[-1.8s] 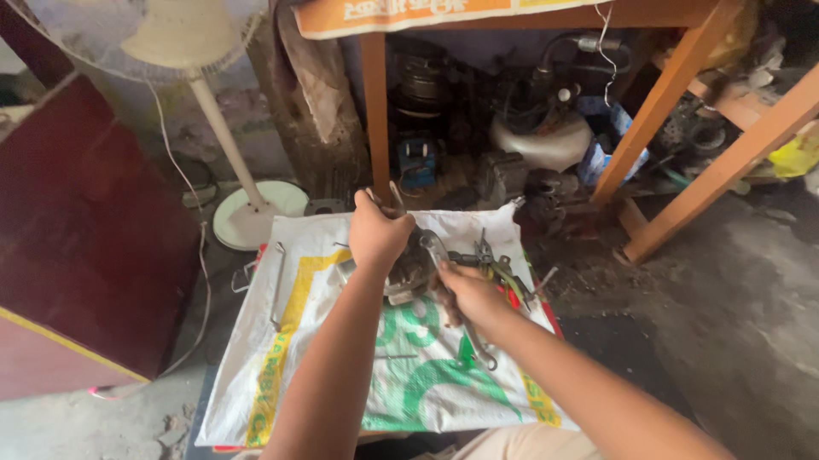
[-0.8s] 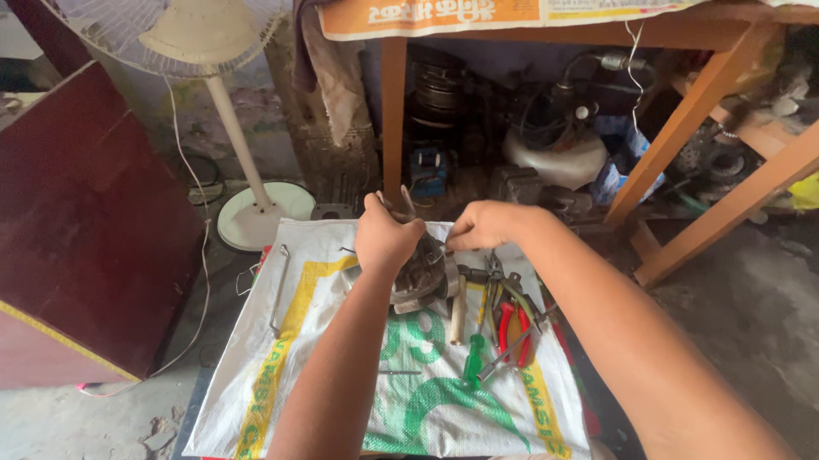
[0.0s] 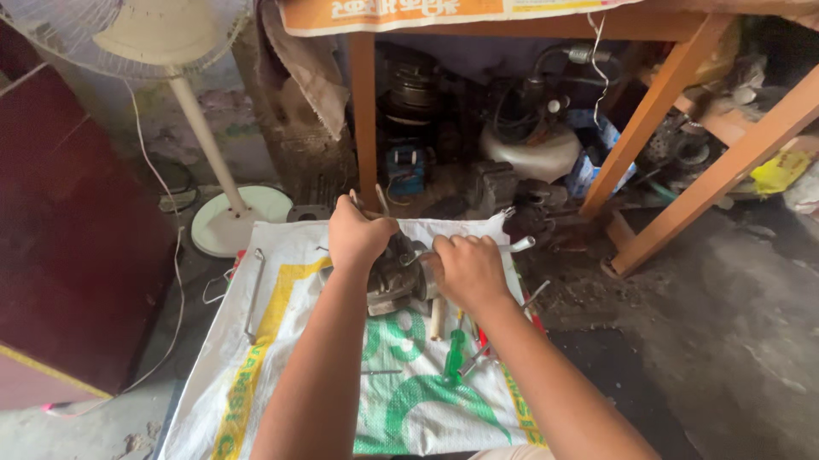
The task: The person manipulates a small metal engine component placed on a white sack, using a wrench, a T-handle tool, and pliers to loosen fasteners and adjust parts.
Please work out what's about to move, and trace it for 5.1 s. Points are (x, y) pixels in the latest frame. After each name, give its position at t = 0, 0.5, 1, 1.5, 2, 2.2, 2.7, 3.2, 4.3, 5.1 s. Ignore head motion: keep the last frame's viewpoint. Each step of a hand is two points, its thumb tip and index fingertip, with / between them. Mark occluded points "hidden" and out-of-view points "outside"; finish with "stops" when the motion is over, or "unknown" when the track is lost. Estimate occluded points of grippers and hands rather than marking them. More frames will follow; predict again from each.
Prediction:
silver offset ring wrench: (468, 253) (460, 241) (462, 234) (469, 241) (471, 250) (476, 254) (476, 261) (481, 266) (456, 224) (462, 212)
left hand: (392, 224)/(365, 213) (392, 253)/(400, 195) (366, 307)/(404, 232) (378, 306)/(395, 239) (384, 306)/(396, 240) (382, 307)/(395, 242) (416, 225)/(393, 185) (403, 208)/(373, 204) (399, 213)/(368, 211) (402, 214)/(371, 214)
right hand: (431, 256)/(441, 254) (419, 254)/(432, 241) (424, 245)/(441, 245) (425, 249)/(444, 246) (425, 253)/(447, 253) (426, 254)/(446, 258) (429, 260)/(448, 266) (431, 264)/(450, 265) (405, 235)/(424, 237) (419, 234)/(439, 234)

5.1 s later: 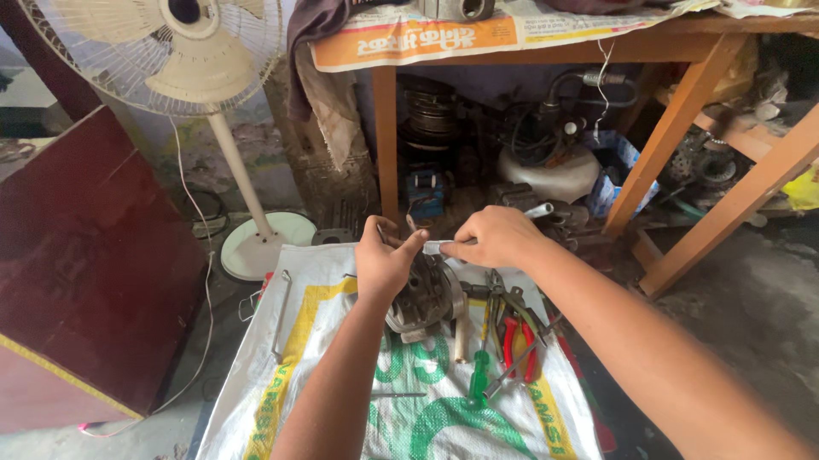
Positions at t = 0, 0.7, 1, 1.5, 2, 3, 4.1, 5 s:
silver offset ring wrench: (485, 231) (456, 217) (476, 233) (488, 252) (468, 219) (472, 238) (480, 247) (489, 261)
left hand: (425, 233)/(395, 234) (423, 233)/(394, 234) (412, 218)/(386, 226) (421, 224)/(391, 228) stops
right hand: (442, 252)/(461, 253) (434, 248)/(438, 243) (428, 237)/(447, 243) (439, 236)/(448, 253) (427, 242)/(442, 239) (437, 245)/(440, 253) (431, 254)/(450, 251) (435, 260)/(455, 262)

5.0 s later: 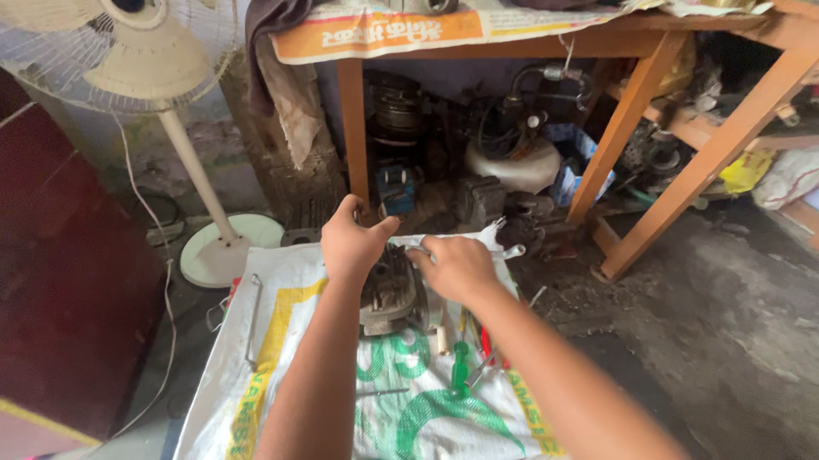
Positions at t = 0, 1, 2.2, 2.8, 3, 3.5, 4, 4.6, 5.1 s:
silver offset ring wrench: (461, 253) (442, 321) (442, 217) (439, 223) (443, 225) (452, 234) (453, 236) (456, 214) (406, 240)
right hand: (408, 254)/(428, 255) (437, 302)/(437, 328) (419, 231)/(426, 229) (414, 308)/(413, 222) (414, 306)/(417, 222) (413, 312)/(428, 232) (412, 315)/(426, 237) (426, 209)/(430, 219) (399, 229)/(405, 238)

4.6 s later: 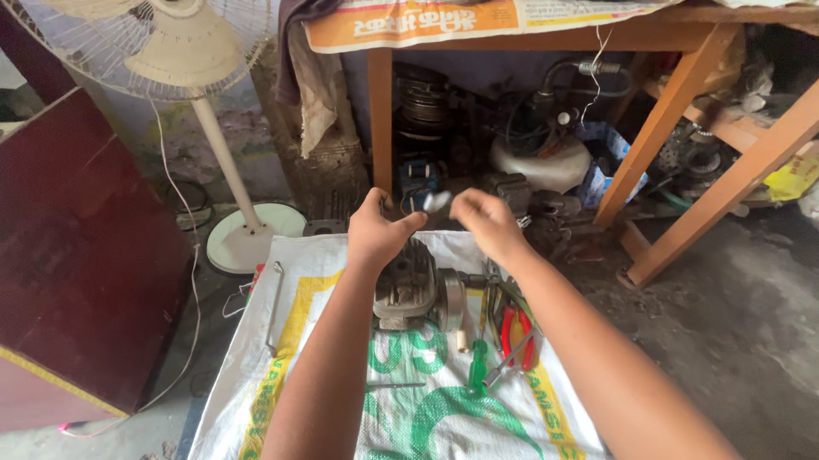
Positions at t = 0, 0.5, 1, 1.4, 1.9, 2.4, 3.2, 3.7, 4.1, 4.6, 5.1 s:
silver offset ring wrench: (479, 211) (426, 235) (432, 231) (427, 224) stops
left hand: (422, 217)/(388, 215) (416, 216)/(385, 217) (386, 197)/(386, 209) (381, 197)/(377, 205) (376, 246)/(368, 237) (381, 236)/(381, 229) (381, 240)/(383, 232) (384, 244)/(383, 236) (388, 242)/(386, 237) (386, 227)/(391, 219) (364, 203)/(369, 195)
right hand: (448, 205)/(451, 214) (420, 224)/(425, 233) (420, 229)/(424, 231) (415, 222)/(417, 220) stops

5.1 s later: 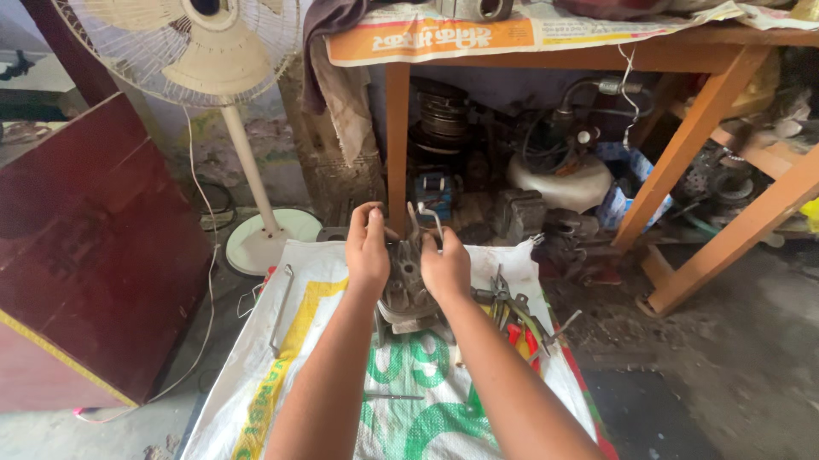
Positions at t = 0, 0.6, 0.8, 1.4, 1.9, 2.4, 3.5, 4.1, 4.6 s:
silver offset ring wrench: (440, 234) (422, 248) (422, 248) (421, 258) (411, 265) (513, 292) (487, 339) stops
T-handle socket wrench: (541, 349) (541, 349) (541, 349) (541, 349) (541, 349) (541, 349) (531, 369) (553, 308) (482, 216)
right hand: (427, 235)/(430, 232) (402, 250)/(395, 231) (406, 257)/(396, 246) (408, 260)/(398, 256) (398, 261)/(402, 260) (478, 276)/(491, 265) (513, 363)/(528, 338) (547, 295)/(539, 297) (458, 238)/(460, 217)

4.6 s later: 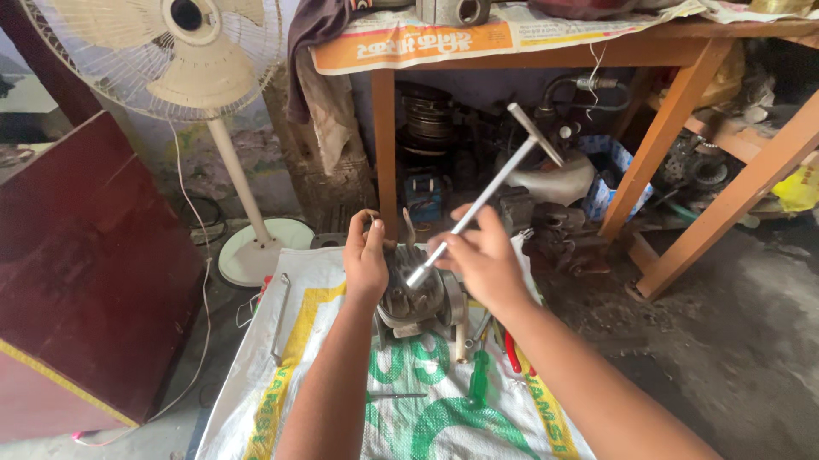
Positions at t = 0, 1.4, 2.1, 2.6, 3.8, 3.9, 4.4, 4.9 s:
T-handle socket wrench: (475, 207) (387, 198) (376, 206) (381, 207) (367, 211) (376, 210) (372, 223) (373, 231)
right hand: (451, 235)/(451, 215) (380, 227)/(381, 221) (372, 229)/(387, 219) (381, 230)/(383, 221) (374, 231)/(375, 224) (372, 234)/(389, 228) (373, 243)/(366, 235) (386, 243)/(374, 227)

